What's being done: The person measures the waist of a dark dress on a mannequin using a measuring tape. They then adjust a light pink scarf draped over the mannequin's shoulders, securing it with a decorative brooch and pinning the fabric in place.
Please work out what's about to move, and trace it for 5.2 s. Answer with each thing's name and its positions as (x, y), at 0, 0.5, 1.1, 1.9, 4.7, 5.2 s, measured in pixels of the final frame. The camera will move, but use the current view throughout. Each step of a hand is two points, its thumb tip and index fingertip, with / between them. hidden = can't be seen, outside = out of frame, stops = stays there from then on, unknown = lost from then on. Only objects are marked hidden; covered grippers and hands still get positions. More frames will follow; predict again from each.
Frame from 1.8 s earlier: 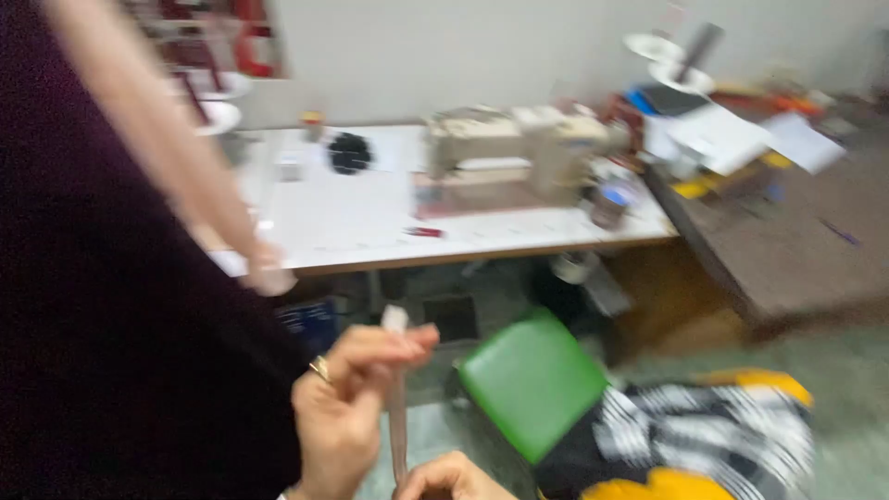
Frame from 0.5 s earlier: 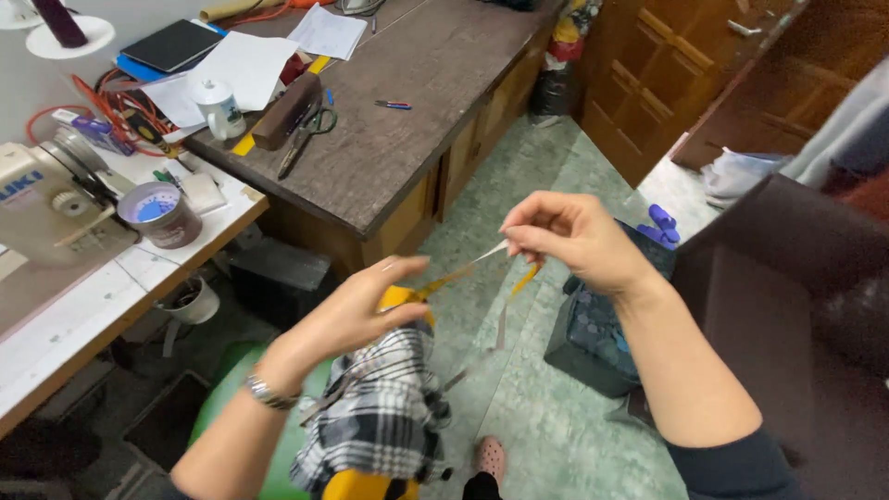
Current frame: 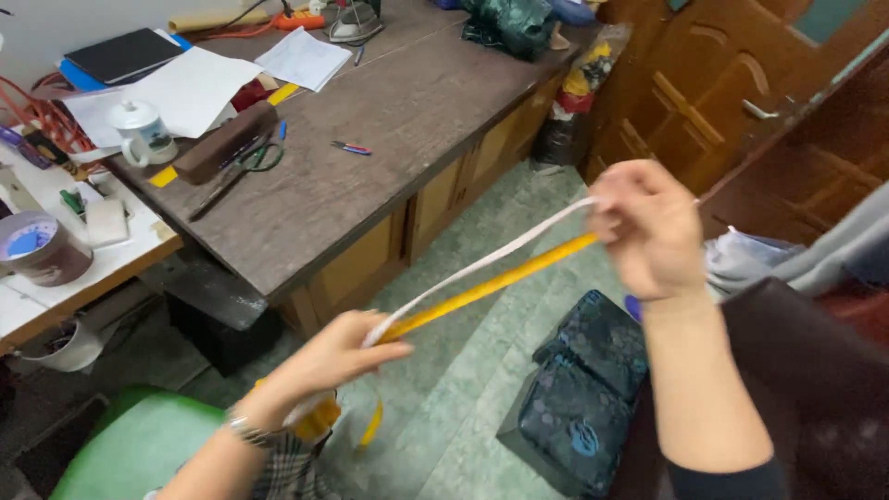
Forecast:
yellow and white measuring tape: (493, 282) (401, 188) (342, 50) (308, 84) hidden hidden
left hand: (408, 352)/(385, 356) (207, 241)/(215, 254) (282, 78)/(267, 72) (277, 204)/(274, 206) unknown
right hand: (605, 191)/(603, 180) (560, 95)/(560, 91) (389, 19)/(389, 17) (286, 117)/(283, 120) (170, 338)/(199, 337) outside

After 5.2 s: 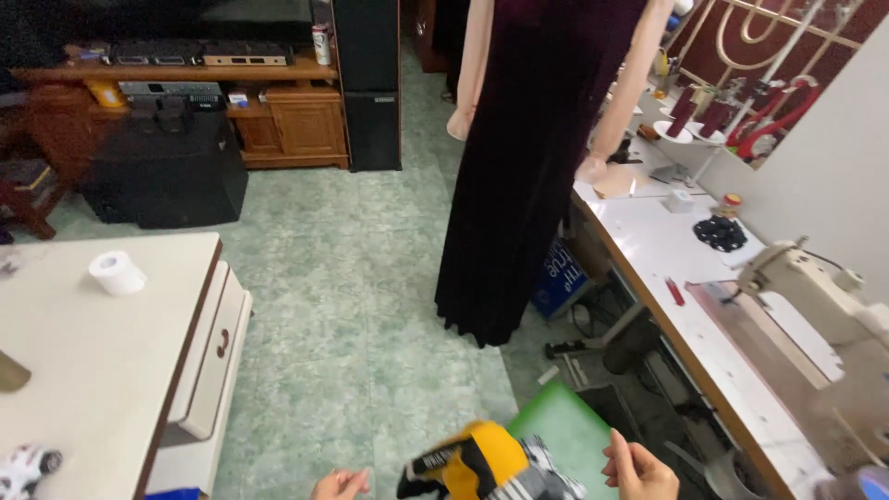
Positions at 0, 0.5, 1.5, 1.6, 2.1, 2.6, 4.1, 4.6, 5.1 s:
light pink pleated scarf: hidden hidden outside outside outside outside (555, 23) (551, 13) (553, 21)
silver rhinestone brooch: hidden hidden outside outside outside (550, 5) (548, 29) stops
left hand: (364, 472)/(365, 490) (375, 258)/(375, 276) (470, 100)/(475, 109) (482, 93)/(487, 101) (499, 80)/(502, 90) (517, 32)/(535, 48) (522, 7)/(522, 4) outside (540, 20)/(538, 26)
right hand: (613, 432)/(601, 463) (544, 199)/(537, 214) outside outside outside (554, 23)/(557, 28) (543, 35)/(543, 37) stops

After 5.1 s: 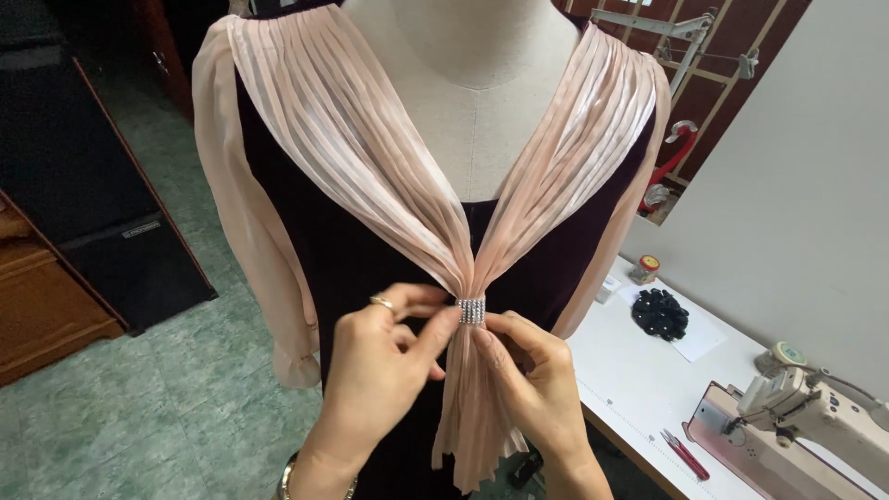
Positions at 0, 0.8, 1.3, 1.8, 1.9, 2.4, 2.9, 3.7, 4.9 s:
silver rhinestone brooch: (471, 311) (474, 306) (463, 313) (452, 308) (448, 306) (452, 301) (465, 297) (467, 301) (455, 306)
left hand: (456, 312)/(445, 308) (475, 317)/(467, 320) (458, 316)/(455, 317) (446, 317)/(445, 313) (443, 315)/(443, 310) (452, 313)/(450, 305) (465, 311)/(464, 302) (469, 314)/(462, 309) (444, 310)/(440, 311)
right hand: (476, 333)/(462, 323) (491, 331)/(506, 301) (481, 314)/(481, 310) (471, 310)/(470, 319) (470, 309)/(468, 320) (461, 304)/(462, 308) (472, 302)/(478, 304) (481, 301)/(481, 303) (493, 300)/(492, 312)

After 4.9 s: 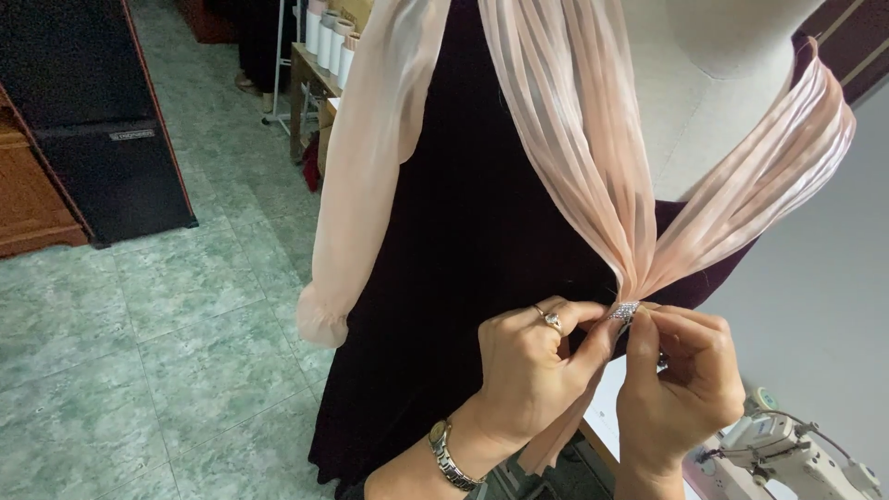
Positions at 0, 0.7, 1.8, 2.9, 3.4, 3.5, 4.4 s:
light pink pleated scarf: (633, 274) (633, 276) (642, 274) (676, 282) (675, 286) (673, 287) (640, 283)
silver rhinestone brooch: (624, 311) (623, 312) (630, 312) (671, 325) (667, 327) (666, 326) (630, 321)
left hand: (617, 314)/(607, 313) (613, 310)/(606, 316) (615, 316)/(608, 321) (641, 358)/(654, 329) (653, 383)/(655, 342) (651, 385)/(657, 343) (602, 357)/(619, 337)
right hand: (648, 311)/(650, 324) (642, 307)/(646, 333) (654, 306)/(660, 329) (700, 320)/(696, 347) (697, 321)/(692, 342) (697, 321)/(689, 345) (650, 312)/(658, 334)

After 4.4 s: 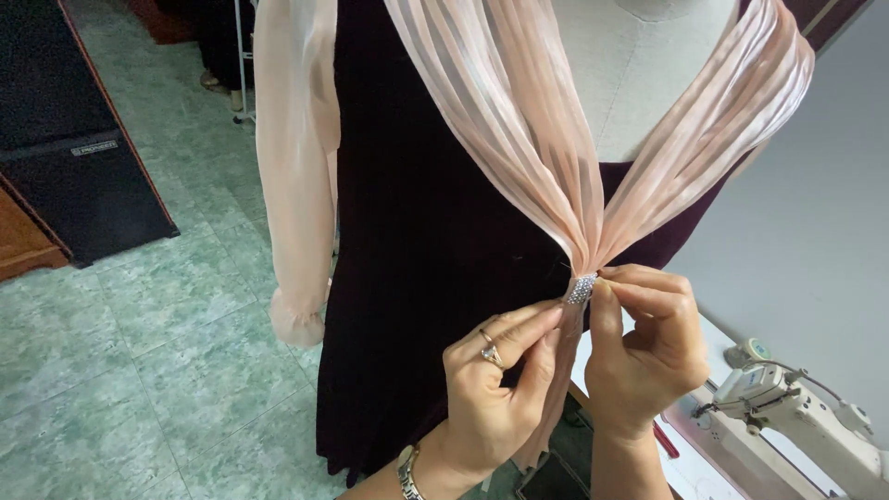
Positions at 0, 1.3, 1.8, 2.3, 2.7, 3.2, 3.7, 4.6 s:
light pink pleated scarf: (588, 250) (585, 243) (601, 244) (631, 249) (628, 246) (591, 246) (606, 266) (604, 261)
silver rhinestone brooch: (581, 290) (579, 278) (597, 279) (626, 287) (621, 285) (586, 281) (603, 305) (601, 306)
left hand: (551, 331)/(566, 309) (561, 290)/(557, 285) (561, 289)/(558, 290) (548, 262)/(527, 235) (523, 180)/(505, 140) (566, 305)/(554, 300) (578, 324)/(576, 327) (577, 330)/(581, 329)
right hand: (604, 279)/(612, 301) (596, 281)/(604, 298) (625, 281)/(633, 301) (633, 281)/(640, 303) (626, 280)/(635, 303) (622, 282)/(631, 303) (636, 297)/(650, 315) (620, 295)/(634, 310)

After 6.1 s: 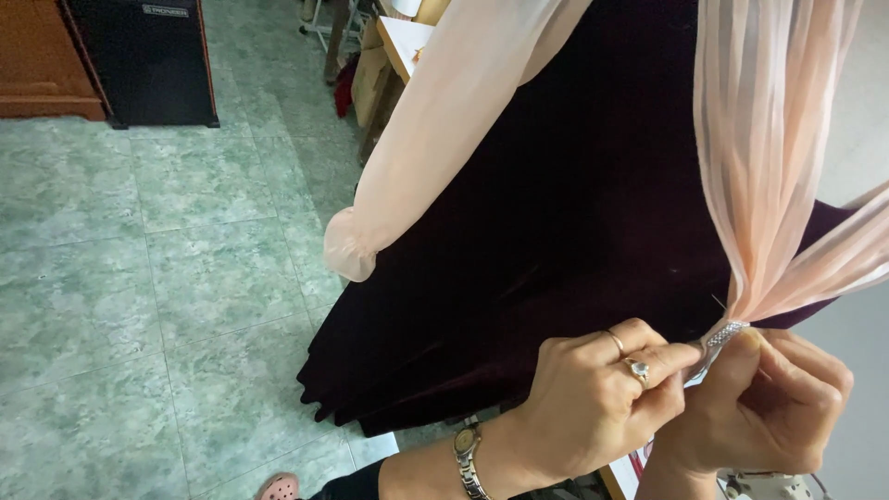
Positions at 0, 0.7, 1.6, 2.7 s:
light pink pleated scarf: (757, 285) (756, 278) (753, 269) (839, 298)
silver rhinestone brooch: (724, 336) (724, 329) (716, 316) (846, 348)
left hand: (678, 357)/(699, 350) (680, 355)/(699, 347) (680, 342)/(694, 329) (794, 280)/(759, 311)
right hand: (761, 337)/(756, 363) (759, 319)/(754, 358) (750, 304)/(745, 342) (866, 348)/(853, 364)

